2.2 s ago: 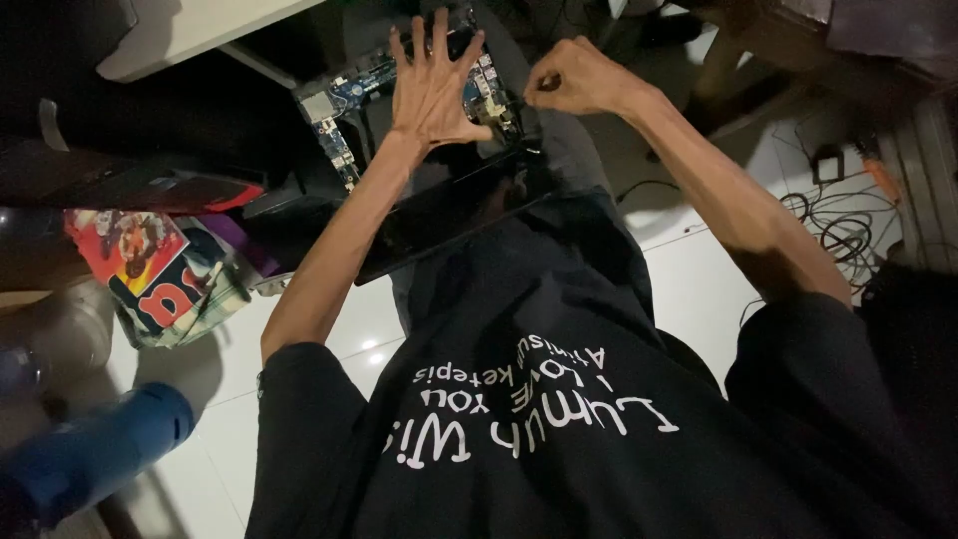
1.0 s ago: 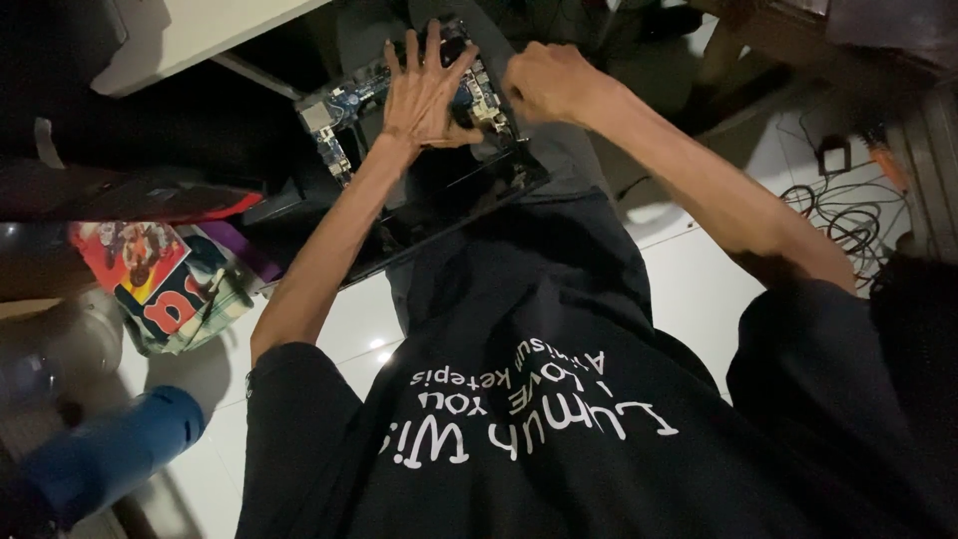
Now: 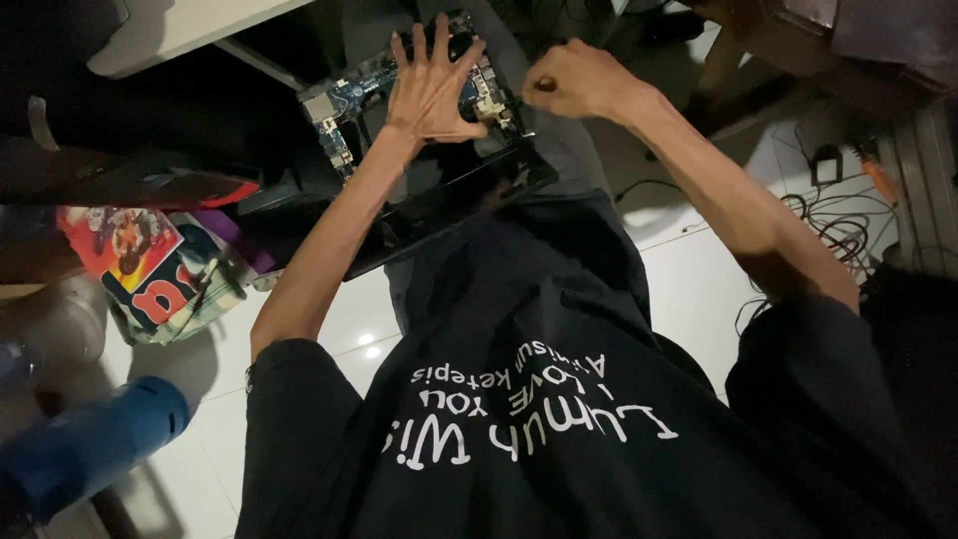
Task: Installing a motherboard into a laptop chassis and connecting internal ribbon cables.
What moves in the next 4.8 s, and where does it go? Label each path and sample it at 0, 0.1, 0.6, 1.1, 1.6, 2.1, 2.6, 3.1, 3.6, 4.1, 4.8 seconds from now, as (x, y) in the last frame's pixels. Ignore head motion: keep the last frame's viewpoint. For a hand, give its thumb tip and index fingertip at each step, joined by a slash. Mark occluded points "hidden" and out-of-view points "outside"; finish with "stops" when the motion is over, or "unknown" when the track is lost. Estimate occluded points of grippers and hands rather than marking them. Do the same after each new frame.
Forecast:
small screwdriver with orange and black handle: (542, 85) (538, 90) (521, 112) (517, 116) (517, 115) (524, 119) (538, 125) (548, 119) (552, 106) (527, 102) (537, 116)
left hand: (477, 122)/(480, 36) (480, 121)/(479, 33) (480, 117)/(477, 30) (485, 114)/(478, 30) (487, 117)/(476, 29) (485, 115)/(477, 31) (486, 113)/(476, 31) (490, 112)/(474, 21) (491, 100)/(478, 6) (489, 100)/(493, 22) (481, 114)/(479, 25)
right hand: (538, 96)/(533, 96) (538, 95)/(538, 91) (519, 126)/(527, 116) (522, 121)/(511, 105) (537, 128)/(515, 106) (534, 144)/(513, 110) (520, 135)/(511, 128) (520, 134)/(533, 136) (528, 133)/(531, 119) (532, 113)/(530, 109) (549, 121)/(547, 120)

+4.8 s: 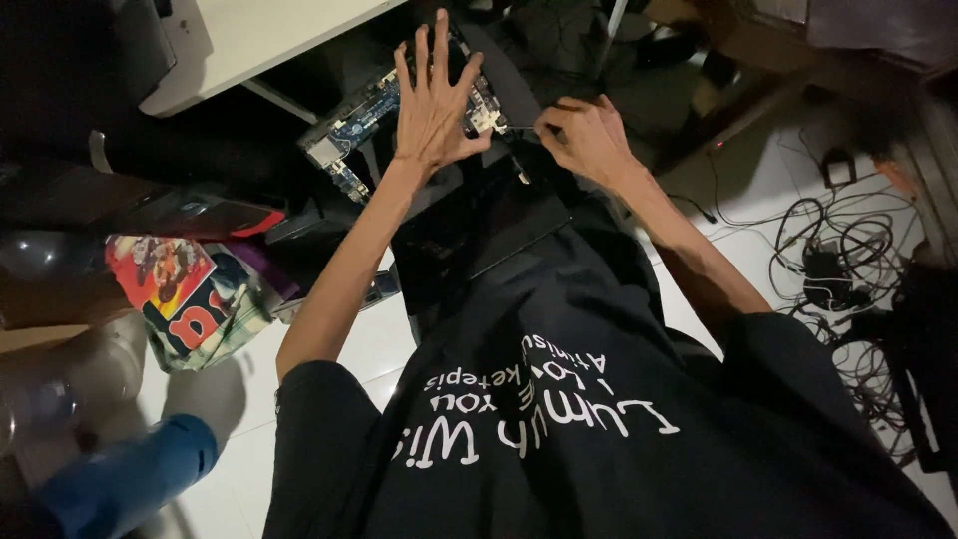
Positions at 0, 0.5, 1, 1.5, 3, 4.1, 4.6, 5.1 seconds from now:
small screwdriver with orange and black handle: (536, 129) (545, 133) (543, 130) (531, 128) (522, 127) (517, 103) (513, 105) (505, 107)
left hand: (484, 131)/(477, 49) (488, 122)/(488, 51) (495, 124)/(494, 56) (490, 126)/(494, 54) (489, 119)/(475, 73) (489, 128)/(479, 77) (483, 114)/(479, 81) (461, 84)/(478, 74)
right hand: (548, 133)/(546, 132) (543, 136)/(538, 134) (536, 135)/(534, 130) (527, 131)/(534, 132) (523, 128)/(531, 125) (528, 104)/(531, 100) (525, 101)/(534, 103) (525, 112)/(531, 112)

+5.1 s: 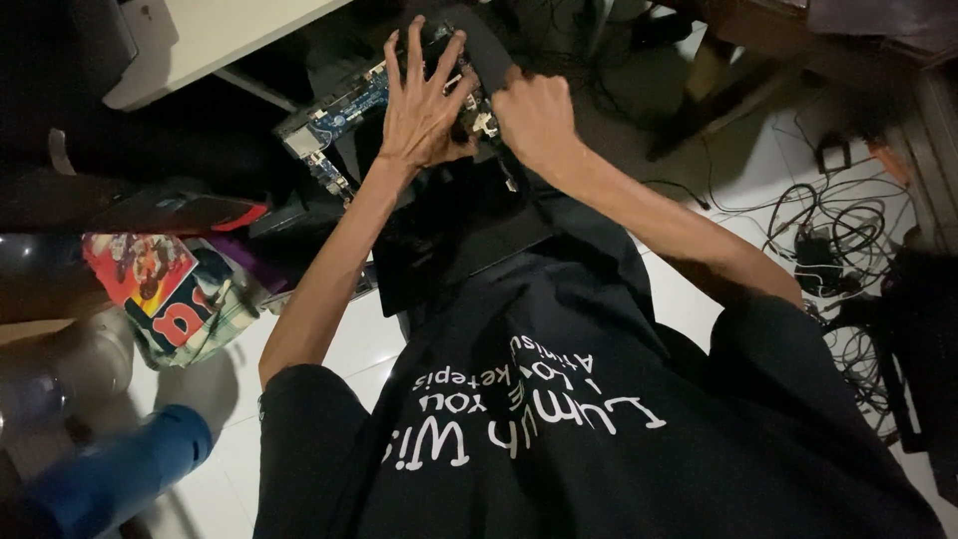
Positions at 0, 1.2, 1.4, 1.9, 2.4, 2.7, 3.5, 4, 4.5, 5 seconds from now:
small screwdriver with orange and black handle: (491, 102) hidden hidden hidden hidden (528, 99) (529, 97) (528, 100) (529, 105) (488, 39)
left hand: (444, 79)/(462, 68) (474, 130)/(481, 82) (469, 127)/(475, 86) (486, 130)/(480, 84) (480, 94)/(476, 77) (472, 127)/(465, 75) (439, 139)/(400, 122) (416, 115)/(417, 120) (414, 104)/(417, 129) (407, 103)/(424, 96)
right hand: (511, 106)/(518, 107) (524, 131)/(514, 97) (525, 144)/(507, 105) (510, 140)/(516, 115) (488, 121)/(487, 116) (527, 110)/(528, 103) (502, 103)/(505, 94) (507, 104)/(509, 101) (503, 110)/(508, 112) (463, 46)/(472, 51)

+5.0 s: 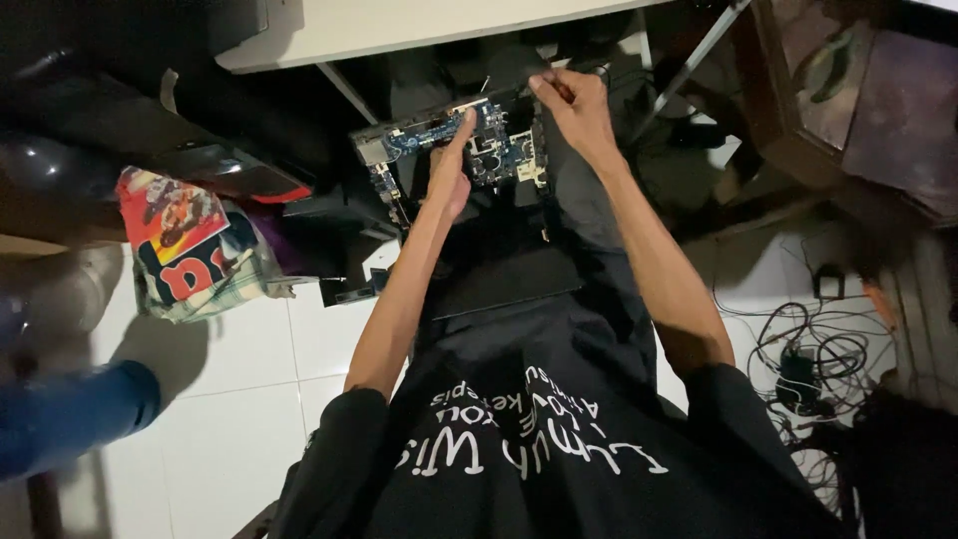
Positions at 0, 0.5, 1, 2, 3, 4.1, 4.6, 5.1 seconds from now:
small screwdriver with orange and black handle: (557, 84) (557, 75) (558, 81) (555, 62) (562, 58) (568, 125) (572, 151) (572, 152)
left hand: (470, 118)/(481, 117) (486, 127)/(469, 138) (483, 130)/(466, 141) (477, 154)/(461, 134) (473, 141)/(465, 121) (490, 142)/(475, 140) stops
right hand: (535, 83)/(539, 90) (535, 78)/(535, 89) (536, 78)/(558, 104) (534, 63)/(542, 83) (542, 58)/(538, 74) (545, 125)/(545, 117) (549, 161)/(551, 148) (552, 159)/(553, 149)

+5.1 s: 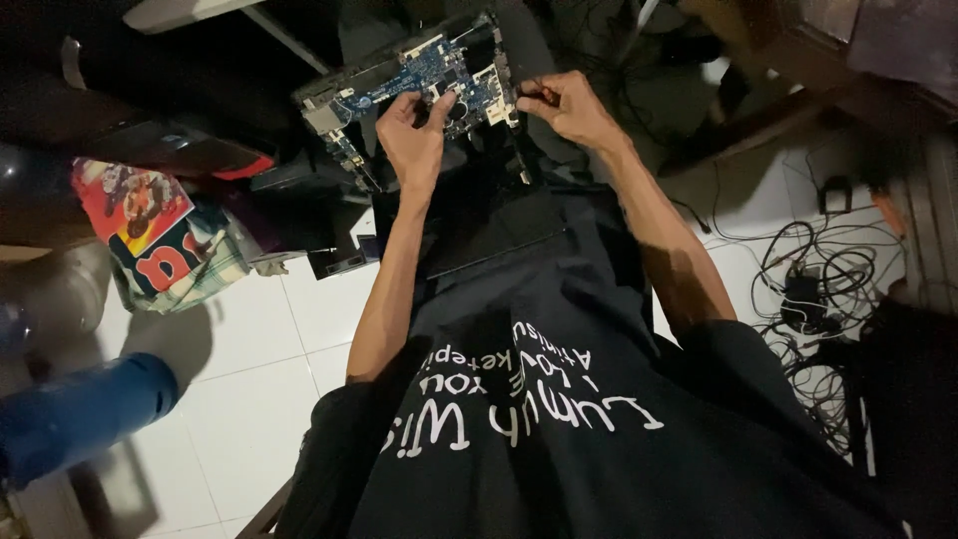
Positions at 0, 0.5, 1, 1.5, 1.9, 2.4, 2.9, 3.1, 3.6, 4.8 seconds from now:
small screwdriver with orange and black handle: (542, 94) (544, 100) (541, 102) (544, 98) (546, 99) (545, 95) (554, 92) (556, 89) (545, 81) (542, 75)
left hand: (454, 96)/(430, 97) (449, 100)/(437, 109) (457, 108)/(433, 113) (456, 106)/(442, 98) (460, 108)/(422, 100) (464, 120)/(452, 108) (442, 118)/(423, 101) (436, 126)/(426, 118) (471, 135)/(459, 115) (366, 169)/(364, 172)
right hand: (521, 105)/(522, 93) (519, 107)/(522, 96) (520, 104)/(521, 99) (519, 103)/(524, 106) (520, 104)/(521, 103) (540, 111)/(553, 112) (528, 96)/(560, 108) (530, 93)/(527, 91) (509, 98)/(510, 80) (511, 74)/(533, 89)

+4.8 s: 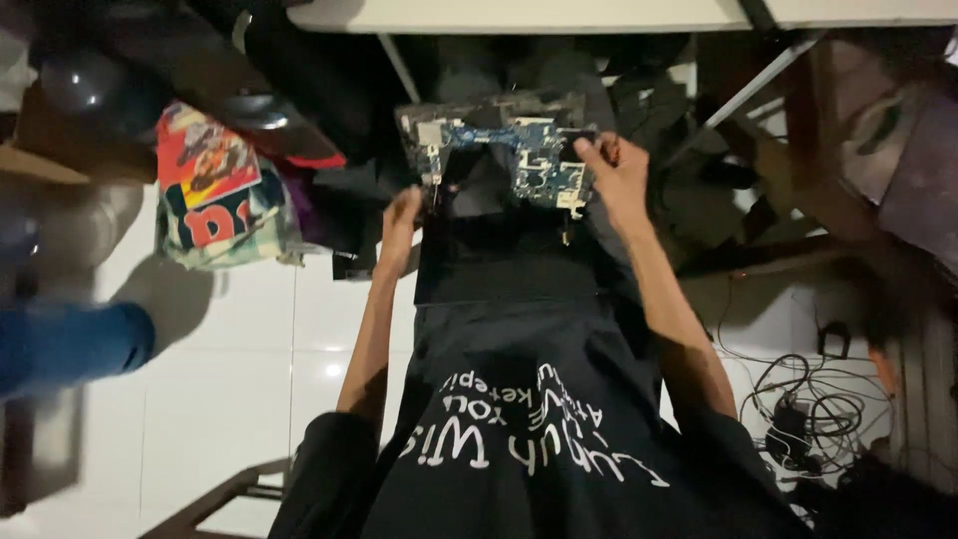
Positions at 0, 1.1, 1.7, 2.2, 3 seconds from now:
opened black laptop with exposed blue motherboard: (501, 205) (472, 175) outside outside outside
small screwdriver with orange and black handle: (606, 151) (622, 144) (618, 113) (469, 80) hidden
left hand: (422, 187)/(416, 188) (371, 245)/(344, 252) outside outside outside
right hand: (579, 143)/(595, 161) (595, 135)/(614, 160) (594, 91)/(598, 133) (479, 25)/(477, 62) outside/(387, 7)

